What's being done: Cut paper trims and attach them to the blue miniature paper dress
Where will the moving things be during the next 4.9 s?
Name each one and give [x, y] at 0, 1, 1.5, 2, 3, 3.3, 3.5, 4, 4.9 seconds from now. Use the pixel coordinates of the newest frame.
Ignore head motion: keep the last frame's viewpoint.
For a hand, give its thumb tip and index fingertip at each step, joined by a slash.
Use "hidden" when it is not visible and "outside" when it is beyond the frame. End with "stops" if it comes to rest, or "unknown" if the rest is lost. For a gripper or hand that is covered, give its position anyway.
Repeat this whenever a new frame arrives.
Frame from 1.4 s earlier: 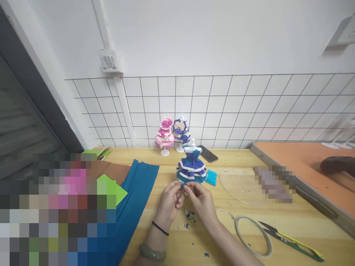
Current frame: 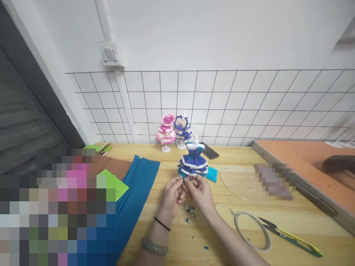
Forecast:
small teal paper flower: [184, 179] [183, 179] hidden hidden hidden hidden hidden [178, 200] [180, 201]
left hand: [183, 179]/[184, 183] [181, 179]/[182, 183] [180, 177]/[182, 182] [185, 181]/[185, 186] [193, 183]/[190, 186] [194, 186]/[192, 186] [194, 188]/[194, 187] [176, 180]/[177, 182] [179, 200]/[177, 203]
right hand: [185, 177]/[187, 180] [187, 178]/[188, 180] [204, 187]/[203, 190] [215, 193]/[221, 210] [210, 198]/[212, 213] [221, 177]/[225, 191] [213, 143]/[209, 142] [195, 136]/[195, 143] [197, 133]/[195, 140]

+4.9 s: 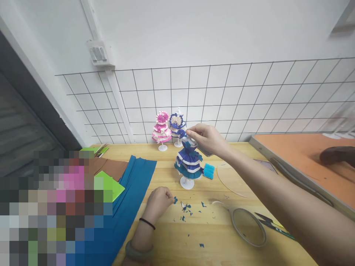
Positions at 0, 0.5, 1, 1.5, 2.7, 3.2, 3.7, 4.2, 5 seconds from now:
small teal paper flower: [175, 200] [175, 192] [194, 204] [200, 226] [201, 227] [201, 227] [201, 227] hidden hidden
thin roll of white tape: [248, 227] [248, 227] [248, 227] [248, 227] [244, 221] [232, 205] [227, 200] [225, 204] [221, 201]
left hand: [174, 199]/[173, 202] [177, 193]/[172, 189] [194, 208]/[190, 198] [183, 190]/[181, 191] [191, 187]/[190, 190] [207, 199]/[212, 212] [218, 222]/[217, 223] [218, 221]/[221, 215] [220, 223]/[219, 223]
right hand: [187, 131]/[187, 138] [220, 151]/[215, 154] [194, 202]/[195, 209] [202, 221]/[202, 234] [231, 220]/[240, 233] [230, 220]/[228, 225] [225, 214]/[224, 217] [221, 213]/[220, 215] [221, 219]/[212, 212]

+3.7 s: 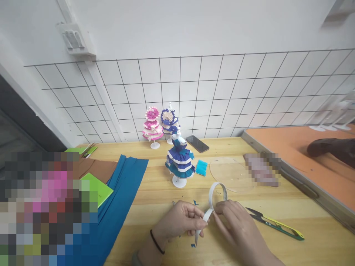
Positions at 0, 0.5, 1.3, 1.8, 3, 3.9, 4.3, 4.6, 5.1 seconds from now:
thin roll of white tape: [218, 199] [216, 203] [212, 200] [214, 199] [212, 199] [210, 200] [213, 202] [215, 201] [216, 201]
yellow and green thread snips: [277, 225] [277, 225] [277, 225] [277, 225] [277, 225] [277, 225] [277, 225] [277, 225] [254, 218]
left hand: [208, 224]/[208, 225] [209, 223]/[212, 215] [211, 224]/[211, 224] [211, 227]/[212, 214] [209, 225]/[205, 208] [207, 212]/[207, 223] [208, 208]/[207, 217] [206, 206]/[205, 209] [208, 213]/[205, 206]
right hand: [217, 214]/[216, 217] [212, 212]/[212, 214] [212, 220]/[203, 212] [212, 207]/[212, 216] [207, 206]/[207, 217] [207, 208]/[200, 211] [219, 198]/[211, 197] [252, 208]/[249, 201] [255, 225]/[246, 218]

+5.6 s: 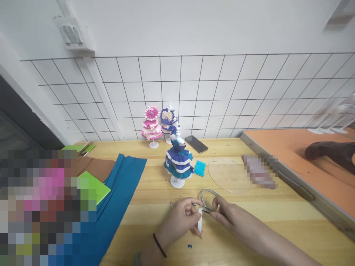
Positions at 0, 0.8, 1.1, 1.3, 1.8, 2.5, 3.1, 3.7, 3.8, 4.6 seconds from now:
yellow and green thread snips: [214, 212] [208, 211] [209, 213] [212, 215] [243, 215] [268, 233] stops
left hand: [203, 215]/[203, 207] [203, 220]/[206, 209] [204, 220]/[205, 207] [203, 219]/[202, 202] [201, 218]/[197, 196] [198, 212]/[202, 206] [194, 210]/[198, 207] [194, 201]/[195, 211] [194, 200]/[193, 212] [194, 204]/[196, 213]
right hand: [215, 211]/[217, 214] [210, 208]/[213, 212] [210, 211]/[212, 214] [215, 214]/[216, 216] [241, 217]/[239, 215] [210, 207]/[205, 204] [206, 213]/[198, 210] [206, 211]/[196, 205] [206, 211]/[195, 206] [201, 207]/[195, 207]

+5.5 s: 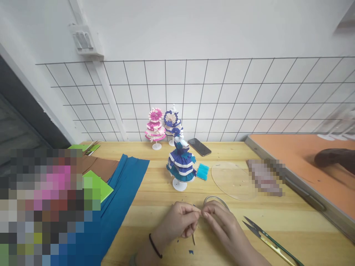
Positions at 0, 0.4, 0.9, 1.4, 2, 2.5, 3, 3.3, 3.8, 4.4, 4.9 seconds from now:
left hand: [201, 214]/[197, 227] [201, 214]/[206, 217] [202, 216]/[205, 224] [201, 214]/[204, 219] [201, 214]/[203, 220] [193, 197]/[198, 213] [194, 198]/[200, 211] [196, 200]/[200, 218] [196, 197]/[200, 223] [188, 192]/[189, 198] [177, 183]/[176, 179]
right hand: [208, 213]/[205, 219] [207, 208]/[204, 218] [207, 213]/[197, 205] [207, 210]/[203, 210] [210, 212]/[200, 204] [210, 213]/[199, 204] [209, 212]/[197, 201] [206, 210]/[196, 198] [207, 211]/[197, 206] [206, 206]/[200, 206] [198, 210]/[196, 214]

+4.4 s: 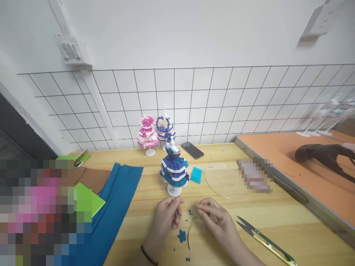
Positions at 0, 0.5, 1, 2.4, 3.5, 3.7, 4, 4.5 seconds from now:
left hand: [181, 197]/[184, 203] [171, 189]/[170, 185] [171, 189]/[171, 188] [170, 189]/[173, 191] [169, 189]/[173, 190] [169, 189]/[173, 190] [169, 190]/[173, 190] [166, 189]/[170, 193]
right hand: [199, 210]/[194, 210] [192, 215]/[190, 219] [180, 196]/[174, 194] [178, 197]/[169, 189] [176, 195]/[170, 189] [176, 193]/[172, 187] [180, 198]/[177, 196] [209, 226]/[209, 238]

